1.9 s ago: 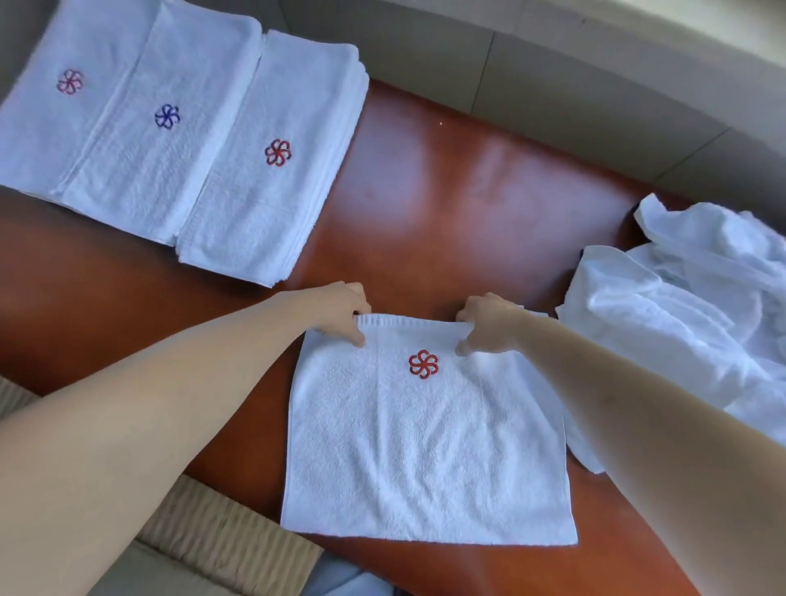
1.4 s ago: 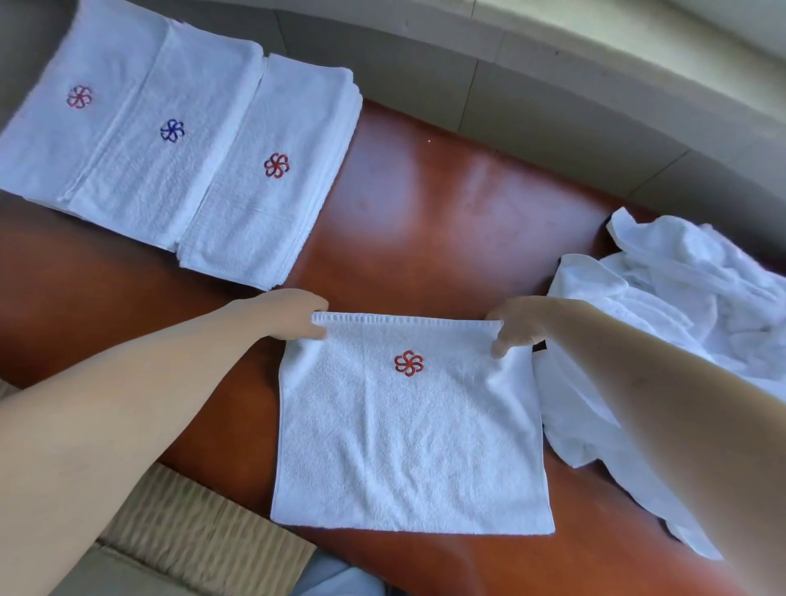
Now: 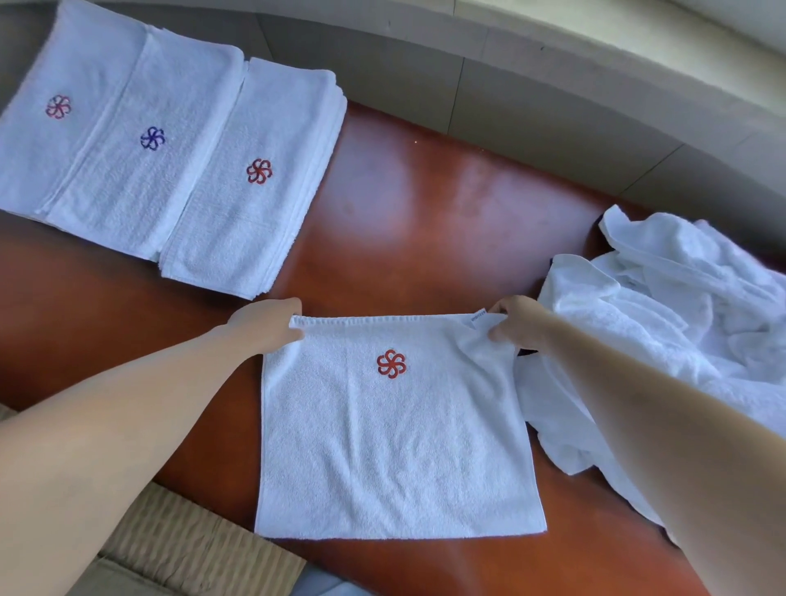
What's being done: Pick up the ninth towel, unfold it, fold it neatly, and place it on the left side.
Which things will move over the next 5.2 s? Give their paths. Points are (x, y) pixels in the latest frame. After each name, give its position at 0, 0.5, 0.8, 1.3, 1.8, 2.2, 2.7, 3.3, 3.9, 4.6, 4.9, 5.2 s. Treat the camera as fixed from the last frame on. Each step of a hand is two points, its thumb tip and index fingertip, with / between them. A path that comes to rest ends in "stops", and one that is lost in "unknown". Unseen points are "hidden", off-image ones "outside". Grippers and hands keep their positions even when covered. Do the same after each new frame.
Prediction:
white towel with red flower: (397, 428) (395, 417) (396, 417) (398, 415) (399, 416) (399, 415) (397, 414) (391, 357) (392, 281) (368, 501) (367, 492) (366, 462)
left hand: (300, 329)/(291, 322) (290, 328)/(283, 314) (286, 331)/(279, 318) (282, 336)/(283, 331) (275, 328)/(280, 315) (272, 331)/(269, 324) (285, 323)/(283, 318) (227, 286)/(209, 294) (144, 360)/(144, 373) outside (201, 570)/(189, 573) (224, 472)/(216, 471)
right hand: (498, 335)/(490, 324) (505, 316)/(496, 303) (496, 333)/(509, 338) (490, 316)/(496, 328) (506, 308)/(521, 323) (507, 316)/(522, 328) (512, 319)/(521, 333) (568, 258)/(552, 242) (614, 361)/(595, 350) outside (528, 570)/(526, 566) (517, 474)/(516, 476)

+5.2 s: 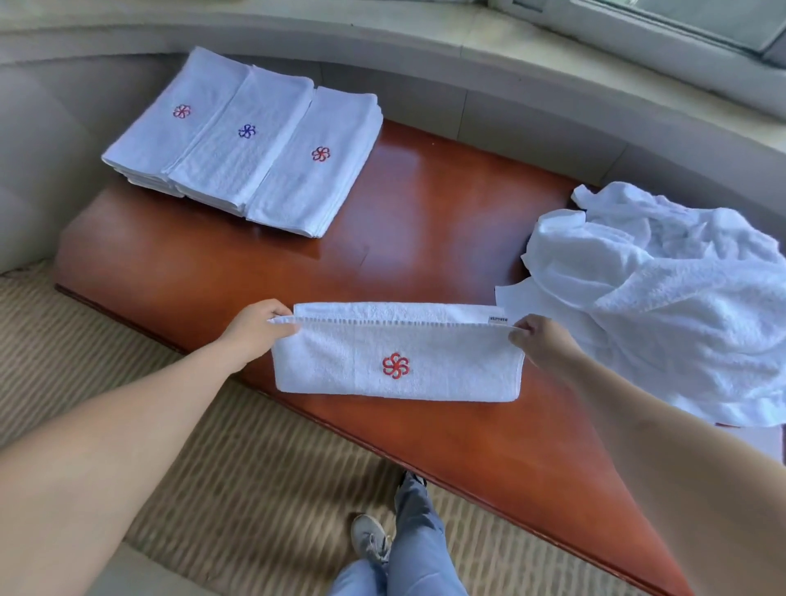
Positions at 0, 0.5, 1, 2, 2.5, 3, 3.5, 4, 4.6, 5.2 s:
white towel with red flower: (397, 354) (398, 353) (398, 348) (401, 349) (401, 349) (376, 328) (419, 357) (391, 297) (192, 163) (155, 110)
left hand: (298, 325)/(292, 325) (311, 306)/(308, 304) (315, 316)/(309, 291) (333, 357)/(329, 329) (391, 351)/(389, 327) (483, 321)/(481, 303) (487, 310)/(489, 299) (410, 216)/(412, 206) (108, 50)/(104, 29) outside
right hand: (516, 336)/(515, 339) (500, 310)/(499, 307) (491, 312)/(500, 296) (474, 359)/(482, 332) (501, 380)/(495, 355) (504, 360)/(514, 360) (501, 370)/(511, 362) (485, 264)/(500, 259) (259, 84)/(270, 73) (231, 8)/outside

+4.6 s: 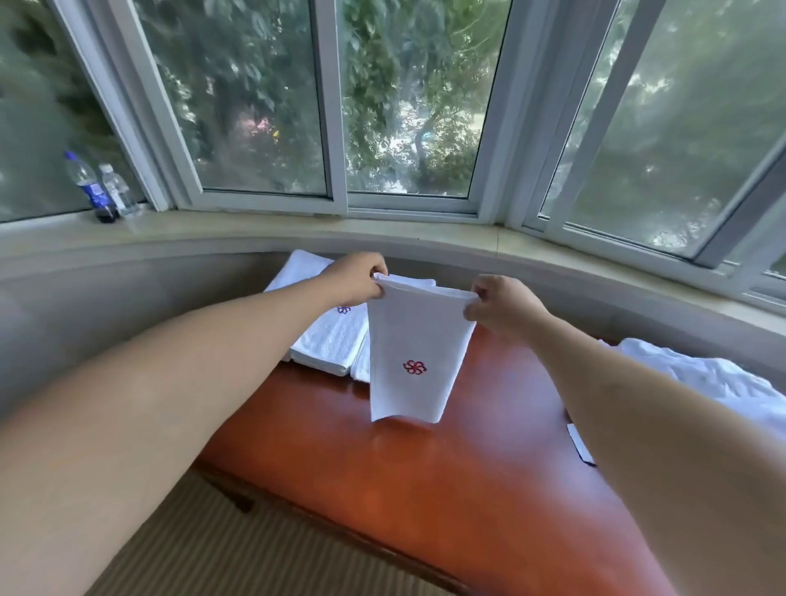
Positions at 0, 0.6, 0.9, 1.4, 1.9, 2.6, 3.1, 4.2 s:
white towel with red flower: (415, 354) (376, 321) (388, 300) (394, 302) (398, 327) (399, 329) (406, 328) (406, 328)
left hand: (379, 293)/(382, 284) (349, 246)/(353, 238) (366, 241)/(368, 237) (382, 240)/(383, 239) (393, 268)/(393, 267) (390, 272)/(395, 266) (403, 300)/(407, 289) (369, 379)/(378, 350)
right hand: (477, 312)/(486, 307) (432, 265)/(444, 259) (435, 256)/(441, 252) (437, 251)/(439, 251) (438, 278)/(439, 279) (433, 282)/(435, 282) (407, 308)/(413, 298) (387, 379)/(392, 359)

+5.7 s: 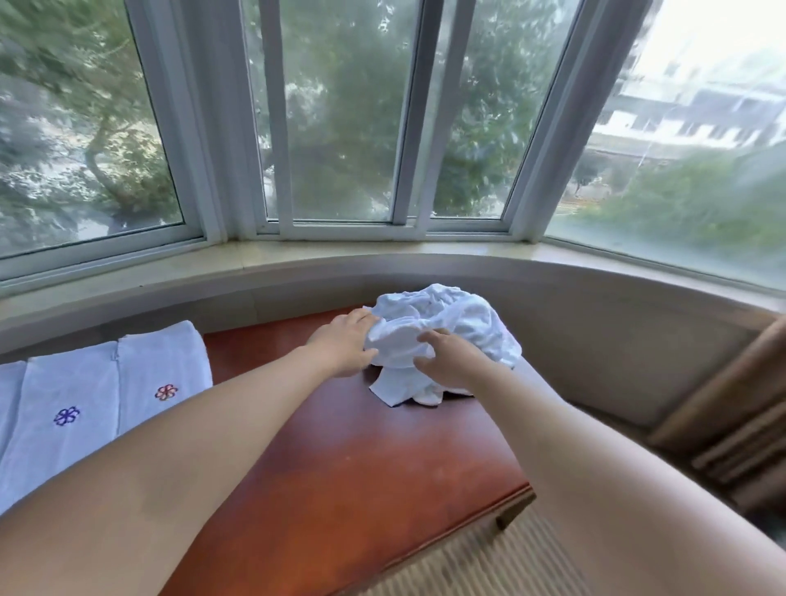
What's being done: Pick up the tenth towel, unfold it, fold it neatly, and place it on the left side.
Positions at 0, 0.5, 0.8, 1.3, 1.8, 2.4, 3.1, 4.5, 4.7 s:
white towel with red flower: (464, 324) (464, 324) (464, 324) (471, 326) (468, 330) (451, 338) (369, 422) (327, 460) (334, 449)
left hand: (377, 349)/(376, 314) (496, 338)/(488, 316) (489, 327)/(483, 311) (458, 325)/(442, 312) (452, 332)/(452, 330) (449, 300)/(451, 302) (341, 405)/(324, 429) (260, 449)/(262, 466) (259, 437)/(255, 457)
right hand: (418, 358)/(420, 338) (533, 340)/(524, 327) (525, 336)/(517, 325) (485, 314)/(485, 301) (485, 326)/(482, 332) (456, 322)/(437, 302) (381, 363)/(363, 337) (349, 391)/(341, 391) (354, 371)/(354, 380)

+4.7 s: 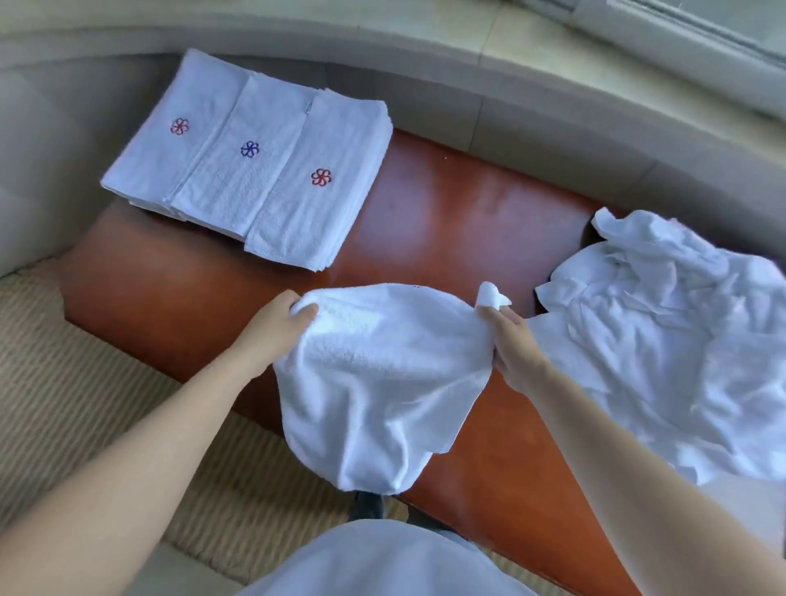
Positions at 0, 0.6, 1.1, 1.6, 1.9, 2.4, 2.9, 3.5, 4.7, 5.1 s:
white towel with red flower: (381, 375) (439, 276) (452, 277) (464, 256) (449, 329) (424, 315) (420, 306) (421, 308) (418, 308) (436, 246)
left hand: (315, 305)/(299, 321) (349, 242)/(348, 244) (316, 193)/(327, 186) (331, 230)/(337, 217) (307, 293)/(302, 288) (352, 314)/(340, 285) (336, 350)/(316, 343) (334, 337)/(327, 337) (317, 328)/(312, 334) (305, 136)/(298, 139)
right hand: (475, 311)/(468, 319) (545, 260)/(537, 283) (635, 199)/(615, 217) (635, 245)/(625, 229) (614, 315)/(604, 302) (517, 335)/(526, 323) (490, 390)/(497, 395) (492, 386)/(496, 389) (490, 392)/(487, 396) (641, 220)/(644, 200)

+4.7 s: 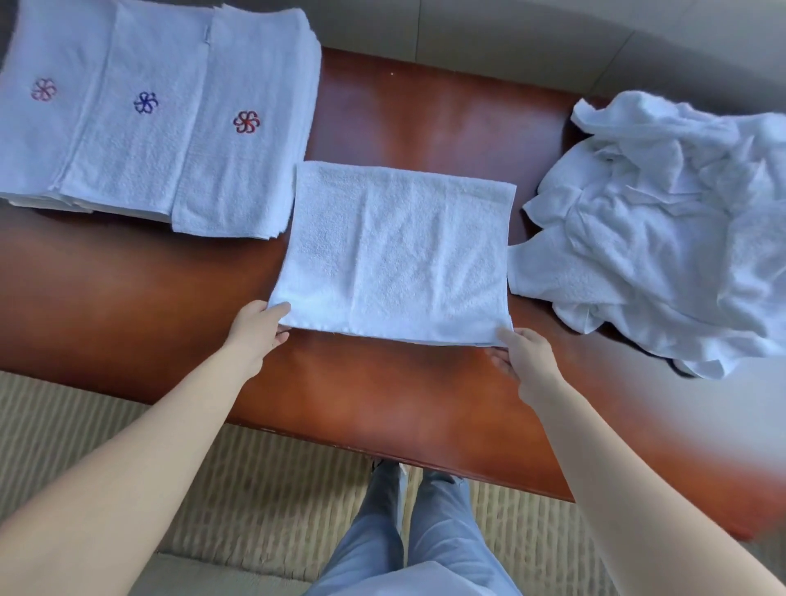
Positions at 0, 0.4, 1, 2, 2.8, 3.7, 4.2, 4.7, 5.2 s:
white towel with red flower: (399, 256) (414, 152) (395, 333) (397, 308) (396, 303) (383, 276) (414, 271) (153, 257) outside
left hand: (286, 304)/(282, 313) (184, 17)/(174, 19) (279, 387)/(284, 383) (294, 261)/(286, 285) (355, 311)/(356, 278) (476, 276)/(479, 265) (431, 217)/(424, 209) (77, 193)/(74, 178) outside
right hand: (499, 331)/(496, 337) (696, 47)/(699, 13) (518, 409)/(506, 401) (504, 265)/(497, 272) (428, 309)/(434, 277) (500, 346)/(506, 348) (502, 263)/(502, 261) (180, 180)/(194, 176) outside

